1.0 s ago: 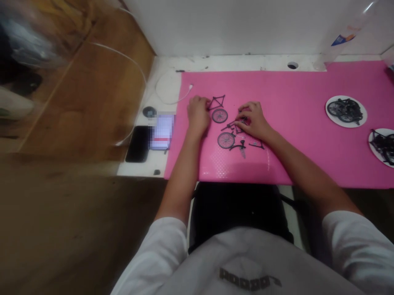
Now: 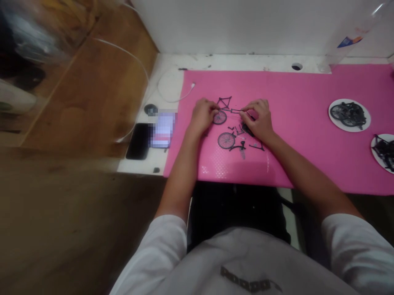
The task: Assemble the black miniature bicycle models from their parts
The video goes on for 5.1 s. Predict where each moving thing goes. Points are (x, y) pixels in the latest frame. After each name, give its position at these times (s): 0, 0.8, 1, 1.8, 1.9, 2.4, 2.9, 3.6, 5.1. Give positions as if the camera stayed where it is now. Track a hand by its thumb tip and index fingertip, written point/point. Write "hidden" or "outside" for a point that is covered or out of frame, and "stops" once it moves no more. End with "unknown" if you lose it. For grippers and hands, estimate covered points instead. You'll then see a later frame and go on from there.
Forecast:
black miniature bicycle frame: (225, 103) (225, 84) (221, 84) (229, 88) (229, 88) (229, 90) (235, 89) (237, 90) (230, 93)
black miniature front fork: (236, 110) (237, 108) (240, 106) (241, 106) (240, 107) (239, 108) (236, 107) (228, 106) (229, 104)
left hand: (216, 111)/(219, 110) (223, 94)/(222, 99) (225, 97)/(221, 98) (231, 103)/(226, 102) (231, 104)/(226, 103) (232, 105)/(229, 104) (235, 107)/(232, 104) (228, 98)/(225, 99) (235, 101)/(227, 101)
right hand: (239, 112)/(242, 112) (244, 112)/(245, 112) (246, 108)/(248, 109) (246, 109)/(248, 109) (245, 109)/(248, 110) (241, 112)/(243, 113) (239, 114)/(241, 114) (237, 123)/(243, 122) (249, 106)/(248, 105)

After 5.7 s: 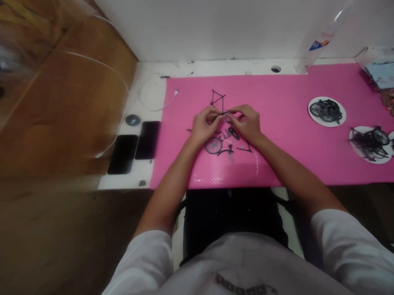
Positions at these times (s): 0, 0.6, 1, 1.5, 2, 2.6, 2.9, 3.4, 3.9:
black miniature bicycle frame: (217, 100) (217, 100) (214, 100) (214, 102) (212, 105) (210, 104) (209, 104) (208, 105) (206, 106)

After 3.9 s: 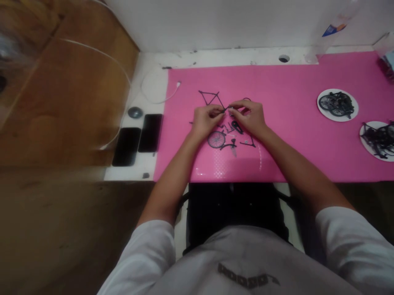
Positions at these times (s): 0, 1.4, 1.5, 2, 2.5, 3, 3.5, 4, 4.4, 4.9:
black miniature bicycle frame: (209, 98) (212, 95) (213, 94) (213, 91) (215, 93) (217, 87) (225, 92) (219, 88) (215, 91) (208, 100)
left hand: (224, 115)/(223, 111) (224, 113)/(224, 110) (224, 112)/(223, 109) (219, 110)/(221, 107) (222, 103)/(221, 105) (224, 102)/(212, 88) (219, 101)/(215, 94) (221, 101)/(216, 106) (219, 100)/(217, 107) (220, 101)/(218, 103)

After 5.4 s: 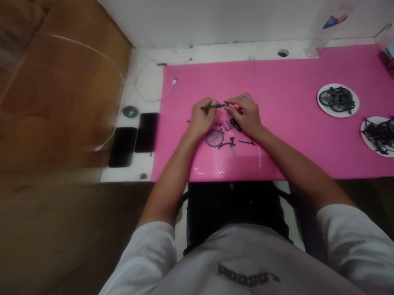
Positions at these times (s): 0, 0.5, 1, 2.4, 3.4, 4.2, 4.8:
black miniature bicycle frame: (211, 107) (210, 103) (211, 103) (205, 97) hidden (208, 84) (215, 89)
left hand: (218, 101)/(218, 109) (217, 100)/(221, 107) (219, 101)/(221, 106) (217, 95)/(220, 100) unknown

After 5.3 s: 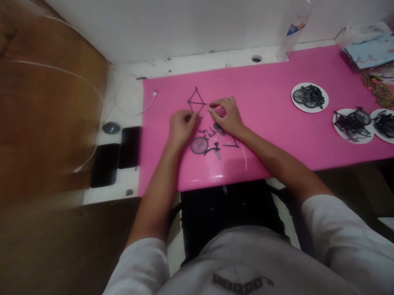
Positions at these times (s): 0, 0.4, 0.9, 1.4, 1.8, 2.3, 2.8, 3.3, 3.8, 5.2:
black miniature bicycle frame: (196, 101) (197, 102) (203, 107) (202, 106) (200, 105) stops
miniature chain and crank assembly: hidden hidden (216, 105) (215, 106) (218, 95) (212, 99) (204, 113) (194, 109) (195, 111) (197, 114)
left hand: (197, 112)/(196, 120) (198, 113)/(196, 123) (201, 115)/(199, 120) (201, 116)/(201, 115) (199, 116)/(201, 116) (202, 112)/(201, 112) (203, 109)/(203, 113) (193, 104)/(196, 109) (196, 103)/(196, 110) (198, 109)/(201, 111)
right hand: (206, 108)/(208, 108) (206, 106)/(209, 106) (218, 95)/(216, 102) (218, 96)/(216, 104) (220, 93)/(217, 108) (214, 99)/(216, 113) (207, 109)/(210, 120) (211, 120)/(214, 119) (217, 108)/(219, 110) (228, 103)/(224, 101)

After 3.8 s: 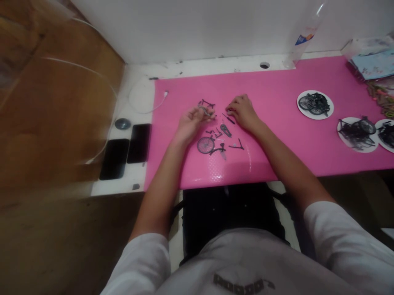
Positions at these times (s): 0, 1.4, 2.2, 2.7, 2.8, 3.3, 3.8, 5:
right hand: (225, 110)/(226, 112) (235, 106)/(231, 104) (237, 105)/(235, 108) (228, 110)/(229, 112) (227, 113)/(228, 114) (226, 116)/(231, 117) (223, 119)/(221, 121) (226, 110)/(223, 109)

